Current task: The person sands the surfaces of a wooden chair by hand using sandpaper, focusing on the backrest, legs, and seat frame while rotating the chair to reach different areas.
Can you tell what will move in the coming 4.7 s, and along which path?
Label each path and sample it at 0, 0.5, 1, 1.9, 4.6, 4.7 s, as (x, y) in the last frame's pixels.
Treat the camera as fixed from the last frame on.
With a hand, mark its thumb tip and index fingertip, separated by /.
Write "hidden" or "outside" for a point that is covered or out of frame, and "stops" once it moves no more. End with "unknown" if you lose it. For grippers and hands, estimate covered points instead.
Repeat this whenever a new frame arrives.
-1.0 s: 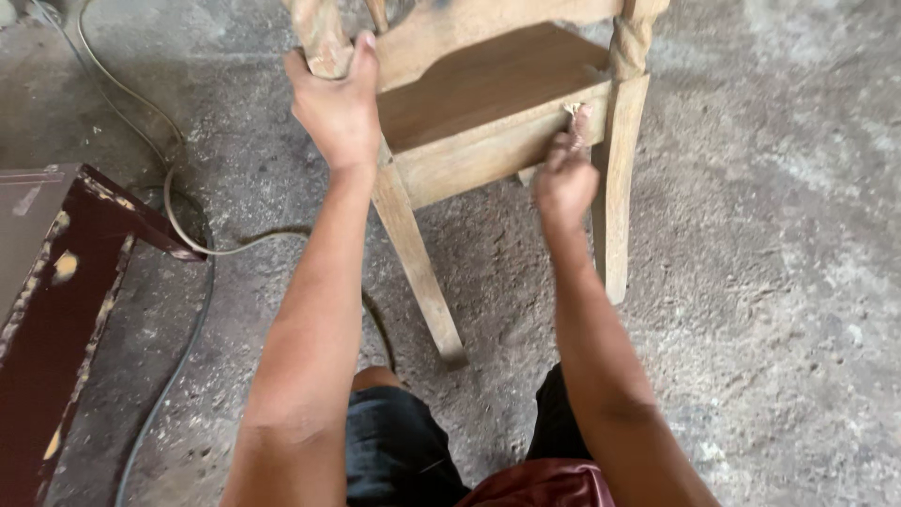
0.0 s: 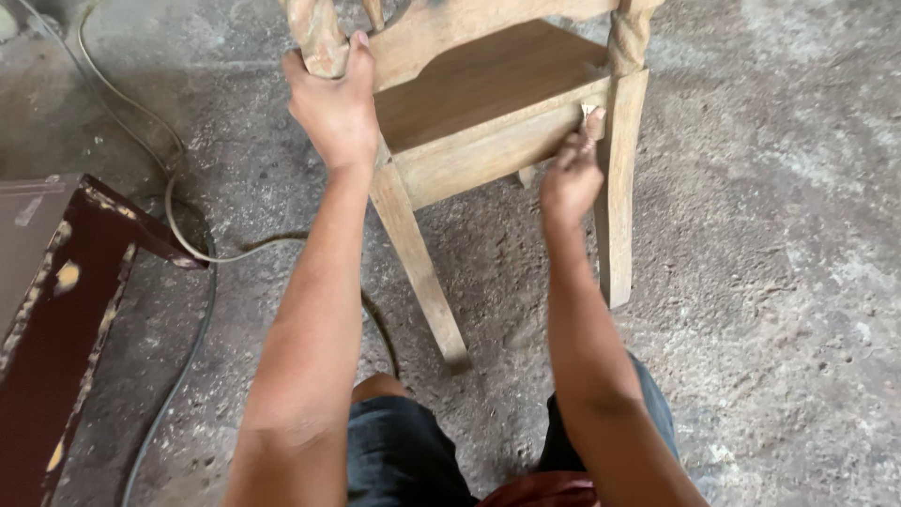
reddish sandpaper: (590, 117) (406, 176) (453, 164) (510, 172) (464, 300) (481, 274)
left hand: (356, 33)/(323, 51) (353, 30)/(318, 43) (344, 18)/(312, 37) (338, 12)/(313, 21) unknown
right hand: (542, 158)/(539, 146) (432, 195)/(439, 167) (507, 182)/(517, 153) (508, 180)/(522, 149) (468, 310)/(466, 300) (490, 287)/(495, 278)

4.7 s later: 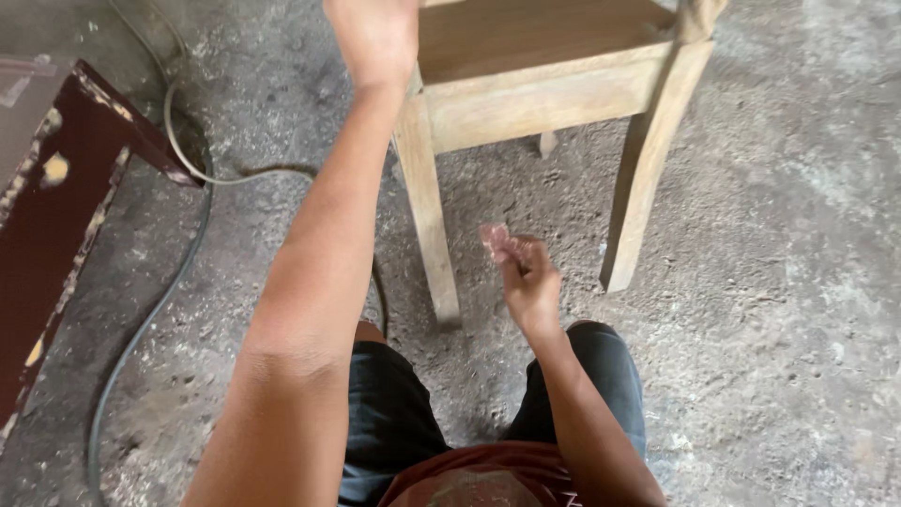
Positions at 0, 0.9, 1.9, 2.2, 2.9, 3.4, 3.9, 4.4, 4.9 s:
unfinished wooden chair: hidden (632, 144) (576, 194) (576, 194) (576, 194) (576, 194) (576, 194) (576, 194) (607, 50)
reddish sandpaper: (497, 244) (679, 90) (478, 310) (465, 317) (482, 341) (468, 316) (462, 311) (263, 71) outside
right hand: (503, 258)/(510, 250) (649, 115)/(704, 88) (495, 306)/(497, 294) (481, 288)/(489, 286) (504, 336)/(482, 320) (486, 311)/(492, 296) (480, 302)/(484, 275) (699, 28)/outside outside

